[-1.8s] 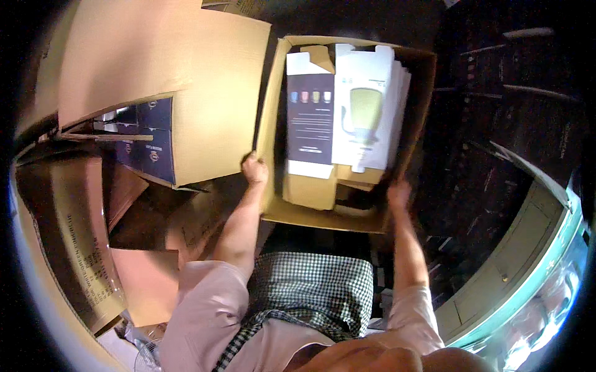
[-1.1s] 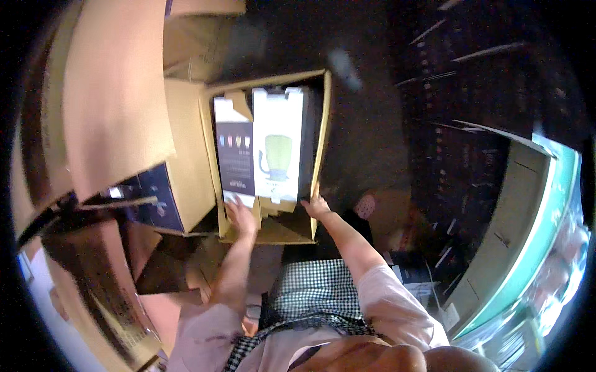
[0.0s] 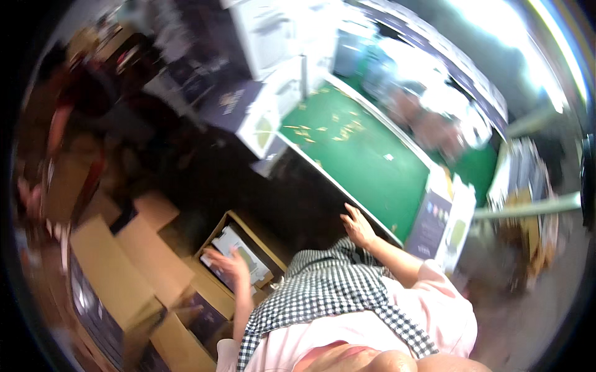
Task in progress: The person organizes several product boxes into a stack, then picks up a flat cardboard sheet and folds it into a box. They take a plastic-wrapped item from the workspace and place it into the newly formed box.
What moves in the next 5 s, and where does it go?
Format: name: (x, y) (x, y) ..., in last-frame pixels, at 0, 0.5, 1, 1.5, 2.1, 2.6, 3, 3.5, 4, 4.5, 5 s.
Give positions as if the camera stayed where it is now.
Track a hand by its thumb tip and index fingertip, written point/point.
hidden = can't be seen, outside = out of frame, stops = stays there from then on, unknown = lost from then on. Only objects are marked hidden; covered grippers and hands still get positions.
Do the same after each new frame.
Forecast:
small stack of flat printed flask boxes: (441, 221) (441, 221) (431, 231) (431, 227) (479, 202) (364, 125) (329, 142) (335, 142) (325, 148) (317, 154) (317, 154)
purple and white vacuum flask box: hidden hidden hidden hidden hidden hidden hidden hidden (327, 146) (333, 144) (465, 149)
pink flask in plastic bag: (470, 135) (470, 135) (470, 135) (470, 135) (470, 135) (470, 135) (470, 135) (478, 130) (486, 138) stops
left hand: (236, 250)/(214, 253) (336, 203)/(338, 175) (378, 175)/(376, 162) (421, 215)/(413, 213) (434, 199)/(431, 167) (331, 106)/(316, 95) (328, 141)/(315, 121) (362, 157)/(349, 136) (310, 128)/(283, 119) (317, 127)/(296, 119) (438, 182)/(441, 163)
right hand: (345, 226)/(341, 216) (405, 228)/(417, 217) (434, 257)/(447, 265) (451, 236)/(450, 243) (468, 253)/(476, 253) (369, 161)/(375, 159) (447, 154)/(465, 160) (458, 148)/(464, 150) (360, 154)/(371, 149) (367, 145)/(369, 145) (520, 142)/(505, 131)

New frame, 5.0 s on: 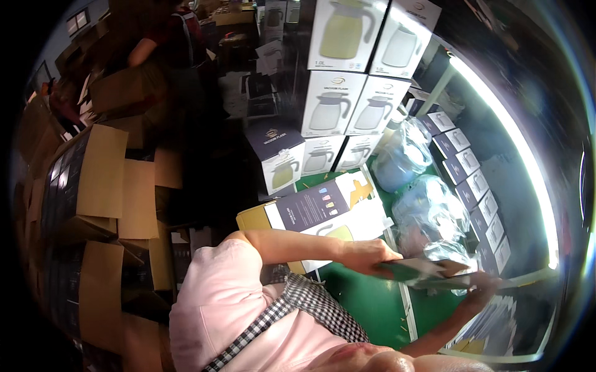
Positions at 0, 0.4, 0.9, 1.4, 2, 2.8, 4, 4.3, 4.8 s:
purple and white vacuum flask box: (436, 273) (449, 316) (389, 262) (409, 250) (394, 243) (388, 249) (420, 350) (403, 344) (423, 343)
pink flask in plastic bag: (442, 259) (442, 259) (442, 259) (442, 259) (442, 259) (442, 259) (455, 313) (455, 346) (437, 346)
left hand: (392, 282)/(404, 270) (433, 312)/(433, 302) (412, 227)/(413, 229) (395, 216)/(386, 217) (389, 207)/(387, 206) (391, 233)/(401, 200) (473, 259)/(471, 256) (432, 328)/(444, 329) (415, 355)/(438, 336)
right hand: (495, 287)/(486, 275) (483, 315)/(477, 307) (412, 272)/(434, 253) (414, 244)/(440, 226) (383, 256)/(404, 229) (392, 274)/(386, 269) (393, 344)/(402, 340) (387, 347)/(394, 342) (424, 340)/(439, 340)

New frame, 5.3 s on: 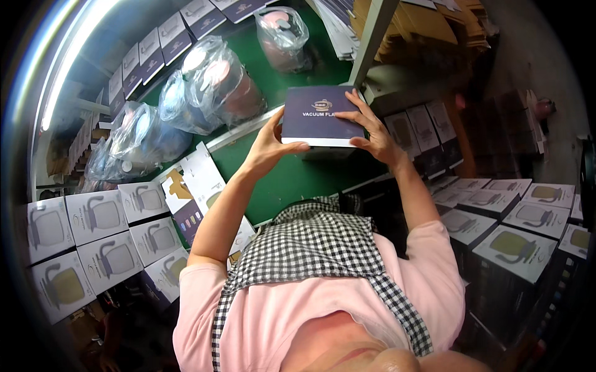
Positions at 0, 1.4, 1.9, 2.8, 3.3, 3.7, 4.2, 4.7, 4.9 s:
purple and white vacuum flask box: (321, 121) (323, 129) (323, 126) (336, 116) (337, 121) stops
left hand: (307, 143)/(303, 111) (316, 156)/(316, 145) (310, 113)/(295, 96) (325, 112)/(313, 104) (240, 91)/(230, 72) unknown
right hand: (349, 143)/(342, 113) (326, 166)/(325, 163) (322, 162)/(319, 149) (355, 120)/(365, 97) (374, 70)/(380, 22) unknown

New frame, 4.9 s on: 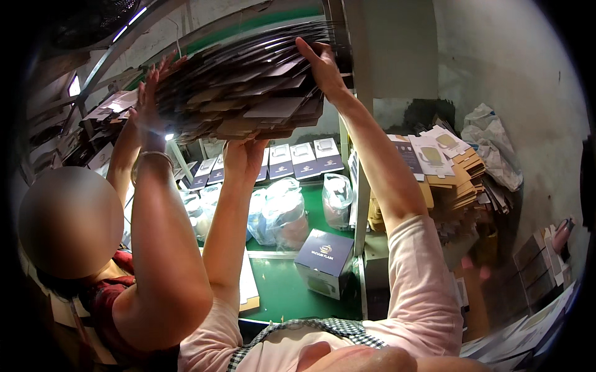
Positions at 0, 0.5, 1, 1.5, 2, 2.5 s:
pink flask in plastic bag: (286, 219) (286, 219) (286, 219) (286, 219) (296, 221) (277, 252)
left hand: (249, 127)/(250, 110) (261, 115)/(268, 107) (227, 79)/(226, 61) (296, 133)/(295, 121) (299, 228)/(277, 220) (270, 254)/(267, 253)
right hand: (300, 47)/(322, 44) (311, 49)/(308, 58) (339, 56)/(336, 50) (305, 82)/(311, 60) (338, 205)/(355, 196) (333, 200)/(340, 202)

